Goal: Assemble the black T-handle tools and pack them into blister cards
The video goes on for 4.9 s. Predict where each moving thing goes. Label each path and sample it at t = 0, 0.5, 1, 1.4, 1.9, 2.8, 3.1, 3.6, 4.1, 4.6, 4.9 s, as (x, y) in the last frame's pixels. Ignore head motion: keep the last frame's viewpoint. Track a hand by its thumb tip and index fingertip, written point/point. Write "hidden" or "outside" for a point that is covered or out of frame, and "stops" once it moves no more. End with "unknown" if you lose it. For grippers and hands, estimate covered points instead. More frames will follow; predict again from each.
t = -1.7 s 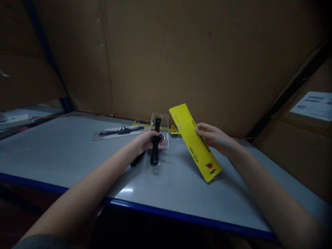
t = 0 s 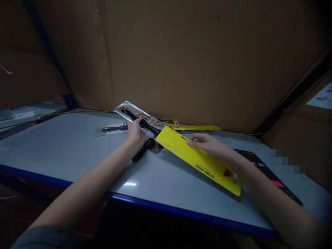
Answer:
clear blister with black tool: (142, 122) (161, 118) hidden hidden hidden (128, 134) stops
yellow backing card: (197, 158) (182, 161) (181, 153) (170, 146) (137, 113) (128, 136) (128, 139) stops
black two-handled tool body: (148, 146) (148, 146) (148, 146) (148, 146) (148, 146) (148, 146) (150, 143) (147, 135) (145, 133) (144, 132) (150, 139)
flat metal blade: (156, 149) (156, 149) (156, 149) (156, 149) (156, 149) (156, 149) (156, 149) (156, 149) (155, 151) (160, 148) (179, 146)
left hand: (144, 117)/(141, 113) (173, 133)/(170, 128) (181, 138)/(179, 133) (173, 129)/(172, 129) (141, 114)/(147, 106) (146, 135)/(146, 129) (156, 144)/(149, 141) (155, 134)/(152, 134) (156, 129)/(155, 132) (155, 129)/(155, 133) (160, 135)/(160, 138)
right hand: (185, 144)/(188, 147) (176, 142)/(182, 149) (180, 137)/(179, 151) (192, 126)/(187, 141) (194, 126)/(191, 137) (194, 127)/(192, 135) (185, 136)/(186, 142) (178, 143)/(178, 146) (157, 158)/(155, 146) (158, 154)/(156, 148) (175, 144)/(173, 141)

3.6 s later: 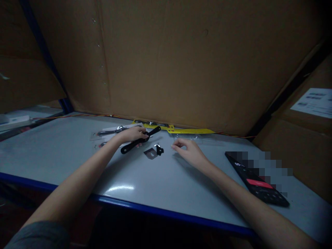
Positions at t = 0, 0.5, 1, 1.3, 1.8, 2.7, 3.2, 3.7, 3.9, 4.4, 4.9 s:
black two-handled tool body: (142, 139) (141, 137) (140, 136) (145, 143) (162, 158) (161, 160) (163, 158) (163, 153) (163, 155) (150, 138) (156, 144)
flat metal blade: (150, 154) (150, 155) (155, 152) (173, 150) (175, 147) (166, 158) (168, 157) (166, 151) (165, 153) (161, 148) (158, 143)
small black cap plate: (160, 150) (160, 150) (160, 150) (160, 150) hidden hidden hidden hidden hidden (168, 146) (171, 144)
left hand: (150, 138)/(148, 138) (151, 133)/(151, 136) (150, 133)/(150, 137) (155, 139)/(156, 142) (169, 144)/(173, 158) (169, 148)/(175, 159) (169, 155)/(172, 151) (170, 157)/(167, 147) (169, 155)/(166, 148) (153, 136)/(152, 133) (157, 141)/(158, 139)
right hand: (172, 147)/(173, 150) (152, 162)/(151, 150) (153, 158)/(152, 152) (170, 147)/(167, 145) (176, 144)/(177, 141) (175, 158)/(173, 160) (179, 155)/(169, 154) (178, 145)/(173, 142) (181, 143)/(177, 141) (163, 155)/(164, 146) (172, 147)/(172, 143)

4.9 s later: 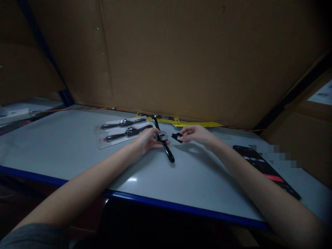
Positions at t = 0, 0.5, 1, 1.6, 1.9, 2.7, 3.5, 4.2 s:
black two-handled tool body: (162, 137) (165, 140) (168, 143) (159, 135) (158, 136) (161, 139) (165, 140) (165, 142)
small black cap plate: (177, 137) (170, 139) (169, 142) (160, 132) (160, 133) (163, 138) (166, 138) (166, 139)
small silver thumb screw: hidden hidden hidden hidden (164, 139) (171, 134) (168, 137) (168, 138)
left hand: (162, 134)/(164, 132) (170, 145)/(166, 135) (170, 143)/(172, 139) (163, 138)/(160, 131) (162, 139)/(160, 131) (165, 143)/(160, 132) (167, 144)/(164, 135) (168, 144)/(167, 138)
right hand: (178, 140)/(178, 136) (170, 139)/(174, 135) (169, 138)/(170, 134) (168, 141)/(168, 139) (167, 142)/(165, 139) (173, 132)/(172, 136) (169, 136)/(169, 138) (169, 136)/(170, 138)

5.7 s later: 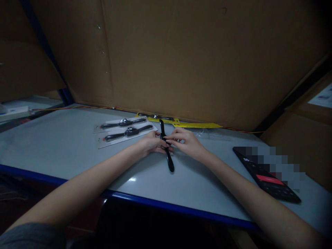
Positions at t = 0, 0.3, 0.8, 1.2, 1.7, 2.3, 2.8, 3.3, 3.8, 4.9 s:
right hand: (169, 140)/(164, 140) (168, 140)/(165, 140) (169, 140)/(166, 139) (168, 140)/(168, 141) (169, 140)/(169, 141) (169, 141)/(171, 141) (169, 140)/(172, 141) (172, 136)/(171, 142) (170, 138)/(169, 144) (172, 138)/(172, 142)

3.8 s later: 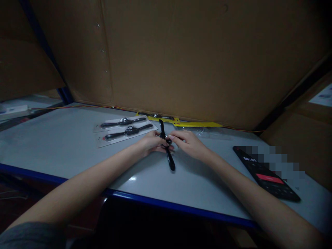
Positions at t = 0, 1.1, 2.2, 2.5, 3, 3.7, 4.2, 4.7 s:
left hand: (169, 146)/(167, 136) (169, 145)/(166, 137) (168, 145)/(164, 134) (168, 145)/(166, 135) (168, 144)/(164, 133) (169, 143)/(166, 135) (167, 136)/(168, 135) (168, 136)/(169, 135)
right hand: (170, 137)/(169, 143) (172, 137)/(172, 141) (170, 140)/(166, 142) (172, 137)/(168, 139) (172, 138)/(169, 137) (192, 124)/(187, 120) (200, 126)/(197, 122) (205, 139)/(205, 130)

